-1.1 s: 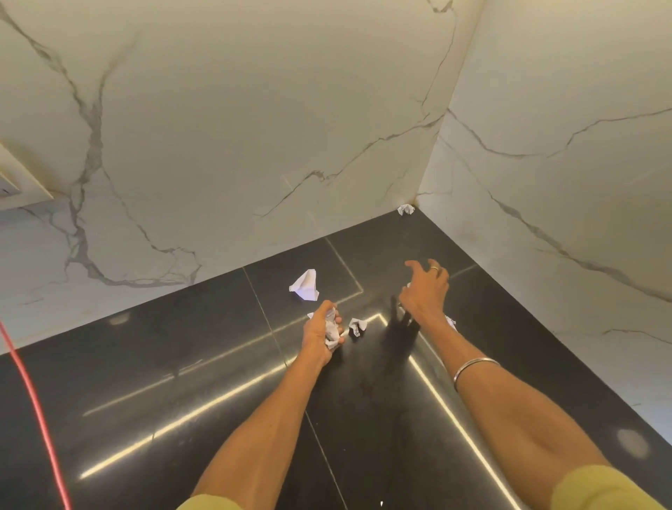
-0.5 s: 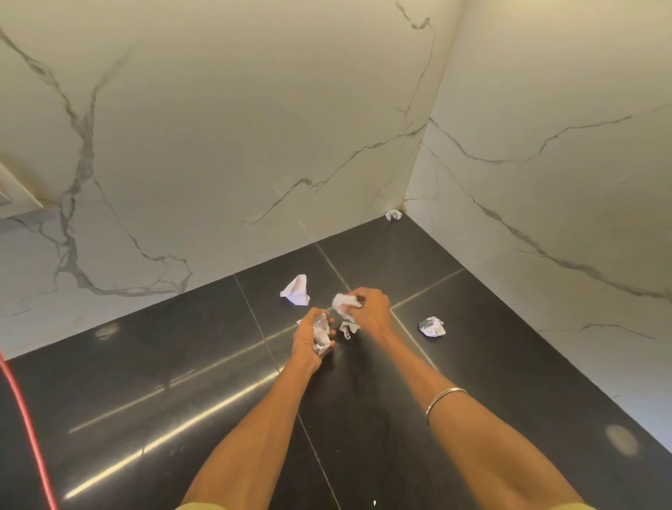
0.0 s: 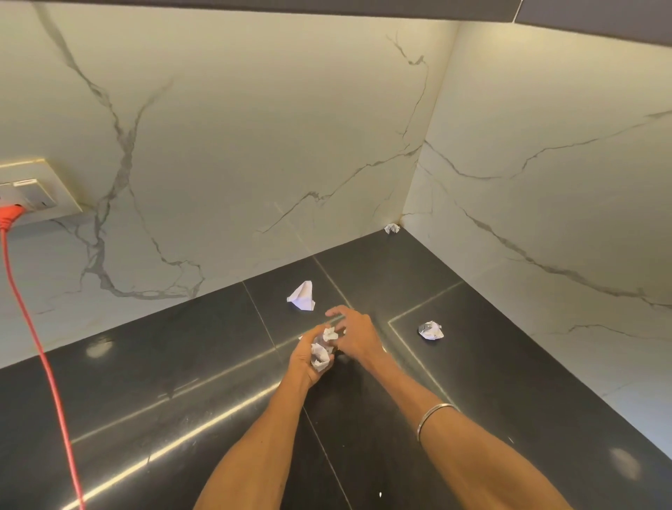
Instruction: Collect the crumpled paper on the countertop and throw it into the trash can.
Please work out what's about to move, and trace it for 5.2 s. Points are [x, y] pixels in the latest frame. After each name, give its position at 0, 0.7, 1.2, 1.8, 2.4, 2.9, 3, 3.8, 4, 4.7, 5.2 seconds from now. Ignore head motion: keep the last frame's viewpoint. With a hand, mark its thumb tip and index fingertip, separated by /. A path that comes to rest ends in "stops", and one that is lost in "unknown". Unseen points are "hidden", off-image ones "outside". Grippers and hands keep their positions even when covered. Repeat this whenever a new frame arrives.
bunch of crumpled paper: [320, 355] [325, 352] [325, 358] [326, 353] [329, 354] [321, 346] [315, 345] [282, 333] [296, 333] [341, 291] [342, 289]
small black-and-white crumpled paper: [354, 335] [355, 341] [365, 325] [350, 326] [354, 340] hidden hidden hidden hidden hidden hidden
round printed paper ball: [430, 331] [430, 331] [430, 331] [430, 331] [430, 331] [414, 331] [406, 328] hidden hidden hidden hidden
triangular crumpled white paper: [302, 297] [302, 297] [302, 297] [302, 297] [302, 297] [302, 297] [302, 297] [298, 301] [317, 300] [389, 252] [382, 236]
left hand: [328, 326]/[331, 333] [330, 330]/[333, 334] [332, 335]/[336, 338] [329, 332]/[332, 333] [336, 332]/[338, 336] [319, 326]/[326, 331] [310, 324]/[319, 329] [275, 313]/[285, 317] [293, 314]/[303, 317] [340, 274]/[346, 278] [340, 274]/[347, 277]
right hand: [324, 339]/[327, 319] [354, 347]/[348, 344] [340, 342]/[337, 334] [354, 335]/[344, 327] [337, 347]/[355, 332] [415, 340]/[412, 333] [401, 332]/[402, 327] [299, 311]/[297, 299] [324, 306]/[317, 301] [390, 259]/[393, 244] [385, 237]/[386, 226]

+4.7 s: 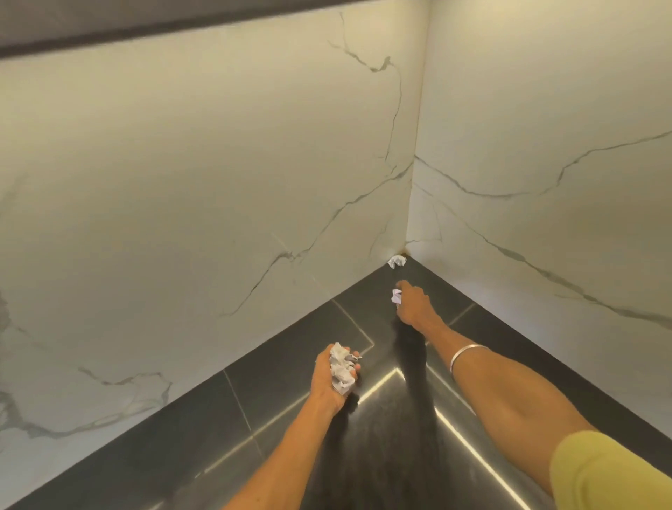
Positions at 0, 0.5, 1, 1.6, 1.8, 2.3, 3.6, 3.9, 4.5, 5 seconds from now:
bunch of crumpled paper: [342, 369] [342, 365] [342, 366] [343, 366] [342, 370] [345, 438] outside outside outside outside
triangular crumpled white paper: [397, 297] [386, 275] [389, 281] [385, 315] [379, 338] [363, 408] hidden hidden hidden hidden
left hand: [338, 346]/[345, 352] [338, 344]/[347, 349] [337, 344]/[348, 350] [338, 343]/[347, 348] [338, 346]/[349, 351] [338, 409]/[350, 417] outside outside outside outside
right hand: [400, 307]/[400, 285] [389, 277]/[389, 261] [393, 291]/[391, 265] [396, 325]/[395, 303] [389, 347]/[387, 327] [360, 421]/[358, 417] outside outside outside outside

